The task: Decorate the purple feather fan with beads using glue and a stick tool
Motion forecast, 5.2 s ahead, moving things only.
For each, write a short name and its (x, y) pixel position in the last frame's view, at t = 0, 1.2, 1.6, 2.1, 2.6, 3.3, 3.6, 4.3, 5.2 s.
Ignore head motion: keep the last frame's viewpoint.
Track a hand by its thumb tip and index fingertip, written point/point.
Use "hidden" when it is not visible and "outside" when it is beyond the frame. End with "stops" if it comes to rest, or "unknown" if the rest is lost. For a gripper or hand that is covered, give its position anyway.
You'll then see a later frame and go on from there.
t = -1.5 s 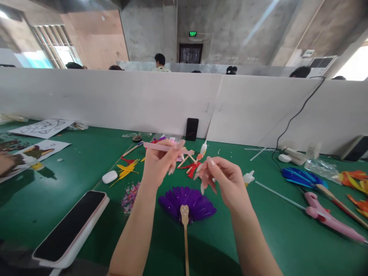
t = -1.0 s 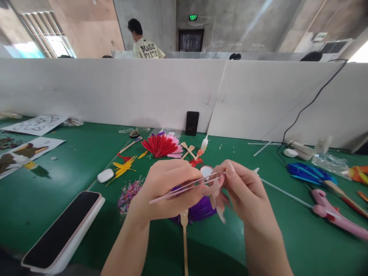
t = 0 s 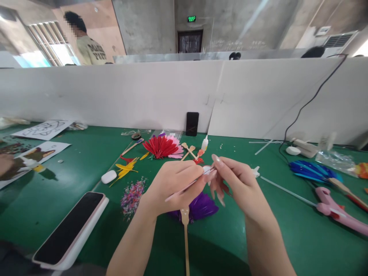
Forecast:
pink tweezers: (190, 185) (198, 166) (203, 167) (198, 166) (192, 167) (183, 163) (209, 200) (215, 232) (221, 232)
left hand: (203, 177)/(201, 185) (204, 159)/(203, 177) (208, 161)/(204, 181) (206, 159)/(205, 177) (206, 159)/(205, 179) (193, 151)/(199, 170) (229, 188)/(221, 217) (241, 237)/outside (249, 237)/(230, 266)
right hand: (213, 159)/(214, 182) (221, 157)/(222, 180) (222, 158)/(225, 183) (226, 157)/(222, 177) (221, 157)/(220, 176) (217, 154)/(217, 172) (174, 168)/(179, 178) (132, 185)/(133, 187) (132, 185)/(135, 191)

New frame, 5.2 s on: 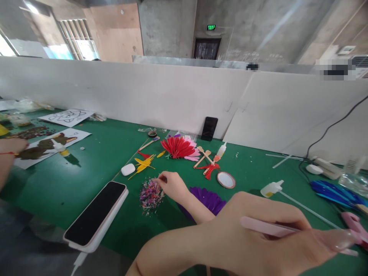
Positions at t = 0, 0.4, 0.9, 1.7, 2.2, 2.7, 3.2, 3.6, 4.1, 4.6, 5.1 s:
pink tweezers: (296, 235) (292, 232) (293, 230) (215, 167) (231, 178) (238, 185) (235, 186) (232, 184) (232, 189) (234, 191) (235, 188)
left hand: (345, 243)/(312, 270) (349, 246)/(316, 269) (321, 240)/(299, 253) (245, 163)/(241, 176) (251, 181)/(245, 178) (258, 185)/(252, 184) (256, 182)/(250, 188) (254, 179)/(243, 191) (252, 185)/(245, 191) (254, 184)/(250, 194) (256, 186)/(245, 189)
right hand: (155, 180)/(157, 185) (160, 175)/(163, 187) (157, 180)/(160, 184) (219, 146)/(216, 163) (264, 150)/(258, 175) (266, 155)/(261, 179) (262, 157)/(258, 182) (260, 158)/(256, 182) (260, 161)/(259, 186) (264, 163)/(266, 191) (269, 160)/(264, 184)

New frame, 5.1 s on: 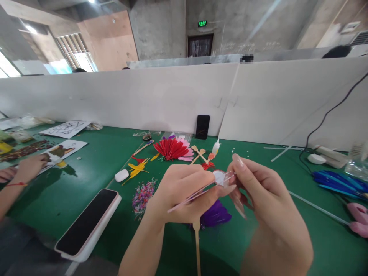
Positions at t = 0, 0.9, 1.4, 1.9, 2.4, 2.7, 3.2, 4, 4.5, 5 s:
pink tweezers: (201, 192) (204, 199) (204, 199) (203, 201) (201, 198) (197, 192) (195, 186) (200, 172) (199, 187) (201, 200)
tiny bead: hidden hidden hidden hidden hidden hidden (230, 173) (234, 175) (238, 178) hidden
left hand: (220, 189)/(212, 192) (221, 192)/(216, 193) (223, 193)/(218, 196) (220, 195)/(218, 199) (217, 186)/(215, 199) (220, 180)/(215, 196) (222, 179)/(214, 198) (214, 164)/(212, 186) (226, 185)/(219, 197) (227, 198)/(219, 203)
right hand: (235, 160)/(232, 185) (234, 161)/(230, 184) (232, 164)/(231, 188) (231, 167)/(234, 192) (232, 164)/(233, 192) (228, 165)/(231, 188) (232, 166)/(230, 183) (238, 164)/(232, 185) (241, 165)/(239, 192) (234, 170)/(236, 198)

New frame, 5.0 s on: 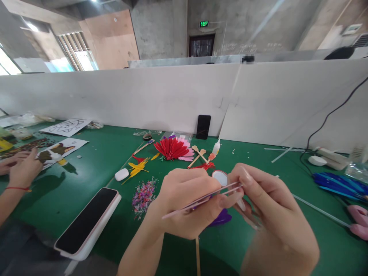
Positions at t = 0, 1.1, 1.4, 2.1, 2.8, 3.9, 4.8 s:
pink tweezers: (202, 201) (202, 194) (198, 193) (199, 208) (201, 210) (197, 209) (193, 215)
left hand: (229, 199)/(221, 204) (226, 193)/(214, 201) (224, 196)/(214, 199) (223, 202)/(217, 202) (221, 201)/(213, 207) (222, 204)/(211, 212) (223, 206)/(211, 206)
right hand: (237, 171)/(239, 199) (236, 168)/(236, 194) (235, 170)/(234, 198) (231, 172)/(236, 201) (231, 170)/(239, 204) (229, 176)/(236, 205) (235, 168)/(232, 195)

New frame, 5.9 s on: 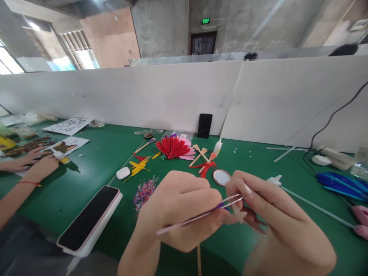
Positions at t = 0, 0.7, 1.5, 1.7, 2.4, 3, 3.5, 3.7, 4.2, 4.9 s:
pink tweezers: (201, 214) (200, 208) (200, 207) (200, 207) (196, 192) (194, 183) (202, 174) (204, 175) (205, 174) (202, 176)
tiny bead: hidden hidden hidden hidden (235, 180) (232, 178) (239, 181) (241, 181) (241, 179) (239, 170)
left hand: (228, 210)/(219, 212) (225, 202)/(218, 211) unknown
right hand: (236, 182)/(242, 211) (234, 180)/(239, 207) (234, 178)/(237, 201) (236, 181)/(237, 205) (235, 173)/(235, 198) (234, 172)/(230, 186) (241, 173)/(238, 191) (242, 172)/(241, 192) (243, 171)/(239, 191) (247, 167)/(246, 192)

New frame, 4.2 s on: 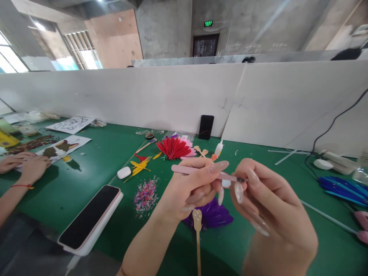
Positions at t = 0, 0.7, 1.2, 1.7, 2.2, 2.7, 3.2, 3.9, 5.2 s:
pink tweezers: (208, 174) (204, 176) (209, 185) (211, 195) (211, 196) (211, 199) (212, 198) (209, 175) (212, 195)
tiny bead: (244, 180) (242, 171) (250, 177) hidden hidden hidden hidden hidden hidden
left hand: (221, 164)/(220, 189) (227, 168)/(223, 190) (237, 182)/(230, 195) (229, 189)/(224, 190) (233, 195)/(223, 193) (231, 198)/(224, 193) (231, 195)/(225, 196) (234, 176)/(227, 191) (222, 195)/(219, 206)
right hand: (246, 172)/(241, 192) (250, 168)/(248, 193) (250, 164)/(253, 194) (241, 167)/(240, 186) (244, 165)/(244, 188) (242, 169)/(249, 195) (240, 171)/(251, 196) (251, 189)/(256, 192) (229, 204)/(229, 202)

